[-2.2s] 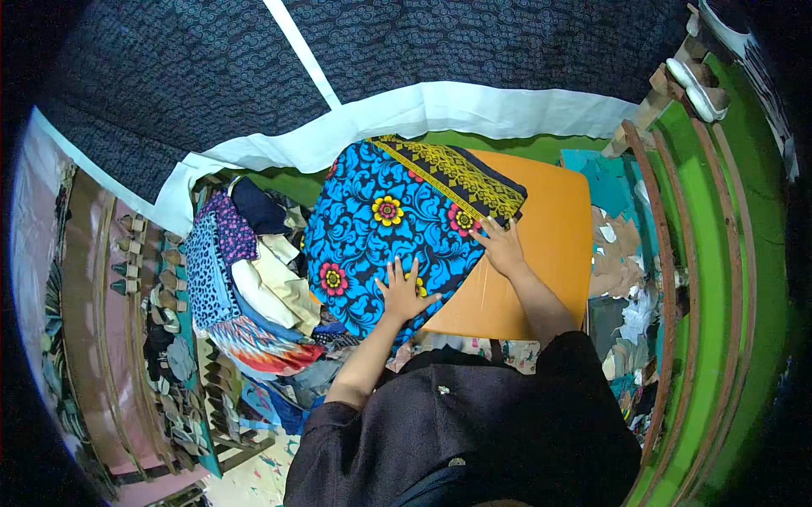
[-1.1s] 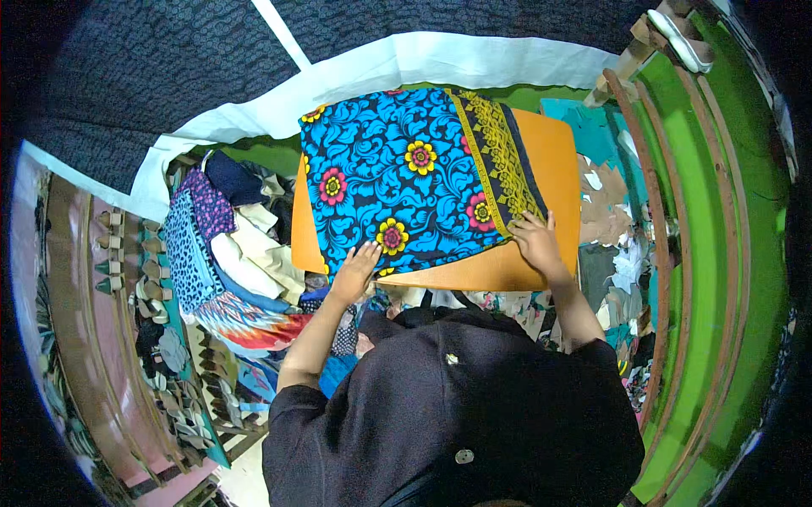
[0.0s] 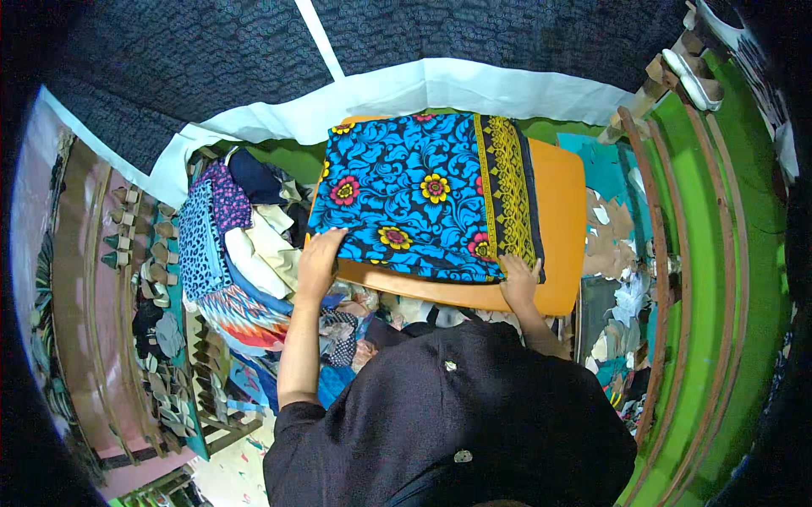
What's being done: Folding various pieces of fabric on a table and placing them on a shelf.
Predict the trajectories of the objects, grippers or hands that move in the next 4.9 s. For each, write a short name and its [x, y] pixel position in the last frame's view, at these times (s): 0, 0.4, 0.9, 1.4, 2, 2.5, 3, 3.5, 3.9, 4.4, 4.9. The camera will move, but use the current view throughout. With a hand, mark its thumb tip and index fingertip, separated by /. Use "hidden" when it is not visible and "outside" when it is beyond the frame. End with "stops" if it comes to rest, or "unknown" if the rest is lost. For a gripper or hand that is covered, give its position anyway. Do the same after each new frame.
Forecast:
blue floral batik cloth with gold border: [429, 198] [441, 189] [431, 205] [453, 193] [452, 227] [451, 225] [458, 225] [456, 228] [463, 199] [461, 198] [480, 197]
left hand: [332, 253]/[344, 230] [279, 218]/[282, 197] [198, 170]/[188, 152] [326, 125]/[322, 118] [350, 268]/[358, 247] [359, 279]/[367, 261] [438, 264]/[435, 237] [406, 284]/[408, 253] [406, 277]/[412, 253] [397, 278]/[403, 255] [442, 277]/[439, 254]
right hand: [506, 282]/[503, 255] [582, 231]/[579, 212] [664, 189]/[664, 166] [583, 133]/[584, 125] [562, 253]/[556, 242] [560, 266]/[556, 254] [463, 260]/[465, 237] [507, 279]/[509, 253] [535, 219]/[534, 193] [473, 265]/[469, 236] [468, 277]/[470, 247]

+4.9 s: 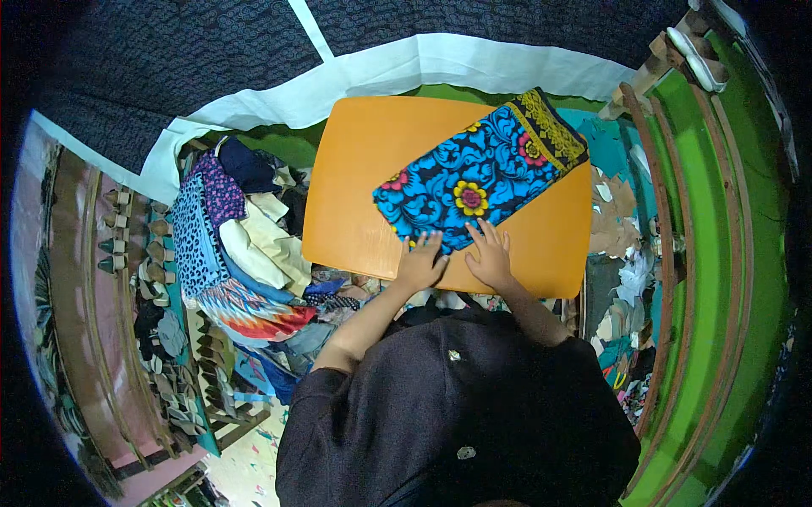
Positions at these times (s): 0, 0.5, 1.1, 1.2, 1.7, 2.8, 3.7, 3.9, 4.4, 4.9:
blue floral batik cloth with gold border: [480, 174] [478, 176] [470, 177] [473, 179] [475, 183] [457, 197] [458, 196] [460, 197] [459, 200] [464, 237]
left hand: [442, 258]/[439, 234] [379, 202]/[377, 188] [377, 250]/[383, 228] [392, 266]/[396, 244] [409, 237]/[426, 214] [417, 261]/[410, 269] [446, 255]/[444, 226] [447, 260]/[447, 230] [416, 285]/[428, 251] [420, 272]/[415, 274]
right hand: [469, 257]/[471, 226] [437, 286]/[429, 257] [475, 277]/[463, 265] [488, 272]/[480, 259] [522, 271]/[515, 247] [492, 240]/[503, 241] [479, 255]/[481, 233] [467, 256]/[468, 232] [487, 284]/[480, 249] [503, 287]/[500, 281]

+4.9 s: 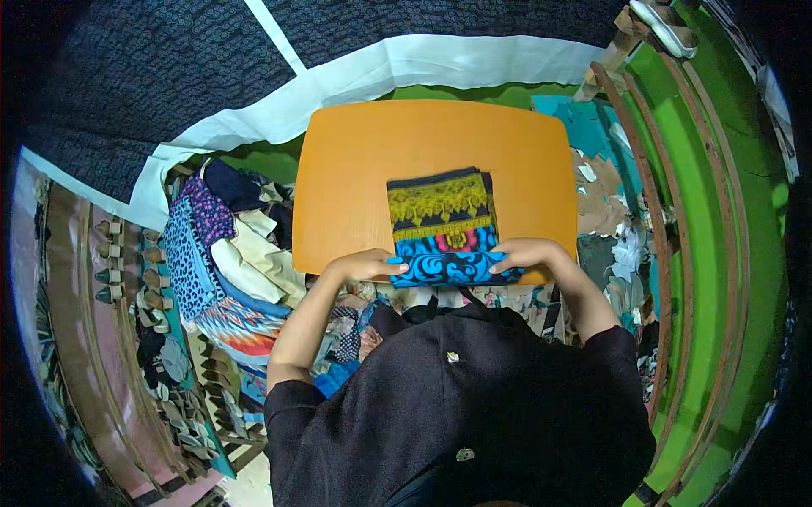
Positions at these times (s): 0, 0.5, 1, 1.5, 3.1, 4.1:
blue floral batik cloth with gold border: [448, 231] [447, 238] [438, 216] [435, 217] [476, 215] [579, 277]
left hand: [407, 270]/[403, 273] [406, 208]/[400, 195] [401, 195]/[391, 180] [446, 205]/[426, 177] [459, 253]/[462, 233] [559, 289]/[563, 282]
right hand: [492, 276]/[489, 271] [491, 187]/[494, 182] [453, 228]/[448, 209] [453, 234]/[452, 210] [526, 242]/[517, 223] [588, 323]/[595, 312]

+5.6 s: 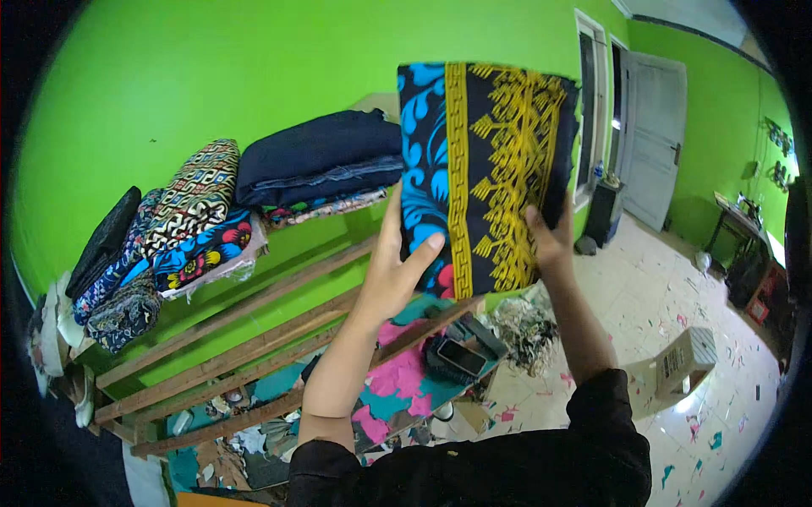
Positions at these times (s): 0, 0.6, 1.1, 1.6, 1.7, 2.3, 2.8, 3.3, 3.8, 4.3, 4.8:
blue floral batik cloth with gold border: [482, 177] [440, 61] [409, 132] [436, 129] [436, 129] hidden hidden hidden hidden hidden hidden
left hand: [439, 236]/[403, 185] [403, 171]/[384, 138] [401, 176]/[386, 143] [379, 347]/[356, 331] [383, 386]/[360, 373] outside unknown
right hand: [531, 209]/[548, 182] [472, 50]/[483, 45] [398, 114]/[392, 103] [507, 147]/[503, 125] [493, 219]/[487, 196] outside outside unknown

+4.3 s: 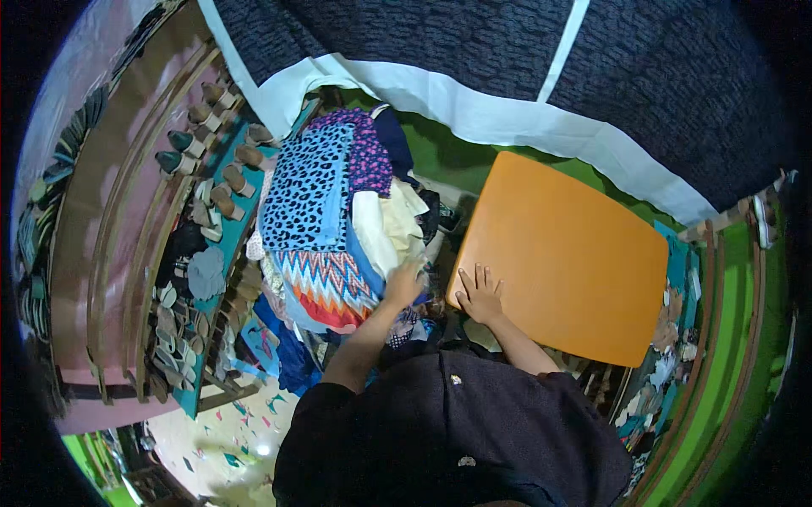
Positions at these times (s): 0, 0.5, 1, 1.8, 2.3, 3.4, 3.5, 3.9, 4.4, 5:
light blue leopard-print cloth: [308, 190] [308, 188] [303, 203] [343, 305] [469, 418] [547, 478] [546, 476] [567, 473] [570, 484] [584, 477]
left hand: [423, 277]/[420, 264] [326, 243]/[324, 232] [278, 243]/[278, 237] [375, 369]/[378, 368] [466, 445]/[478, 441] [555, 468]/[560, 452] [554, 456]/[546, 450] [559, 443]/[555, 437] [574, 454]/[568, 452] [606, 384]/[602, 369]
right hand: [458, 296]/[463, 272] [458, 289]/[464, 265] [424, 294]/[430, 265] [408, 324]/[398, 298] [479, 410]/[469, 410] [569, 476]/[567, 473] [575, 477]/[572, 475] [611, 487]/[611, 482] [616, 492]/[619, 488] outside/[620, 503]

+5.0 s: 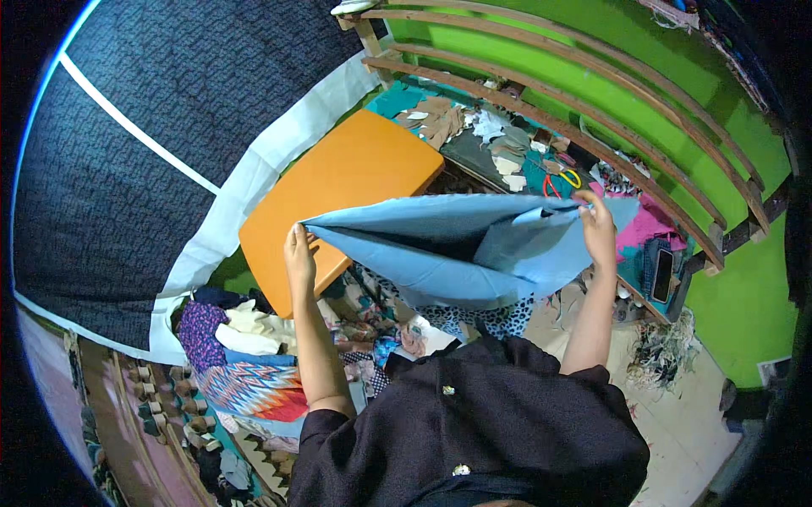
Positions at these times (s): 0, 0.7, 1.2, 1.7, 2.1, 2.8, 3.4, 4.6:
light blue leopard-print cloth: [459, 253] [404, 262] [397, 235] [331, 224] [257, 185] [312, 219] [316, 228] [315, 219]
left hand: [296, 225]/[307, 223] [207, 243]/[222, 245] [198, 264]/[209, 269] [179, 293]/[181, 284] [151, 263]/[153, 262] [281, 255]/[271, 257] [276, 307]/[281, 318] [257, 274]/[256, 285]
right hand: [590, 204]/[588, 192] [582, 223]/[591, 186] [554, 117]/[562, 112] [468, 52]/[474, 52] [374, 21]/[380, 19] [321, 212]/[316, 193] [323, 225]/[315, 212] [325, 221]/[322, 213]

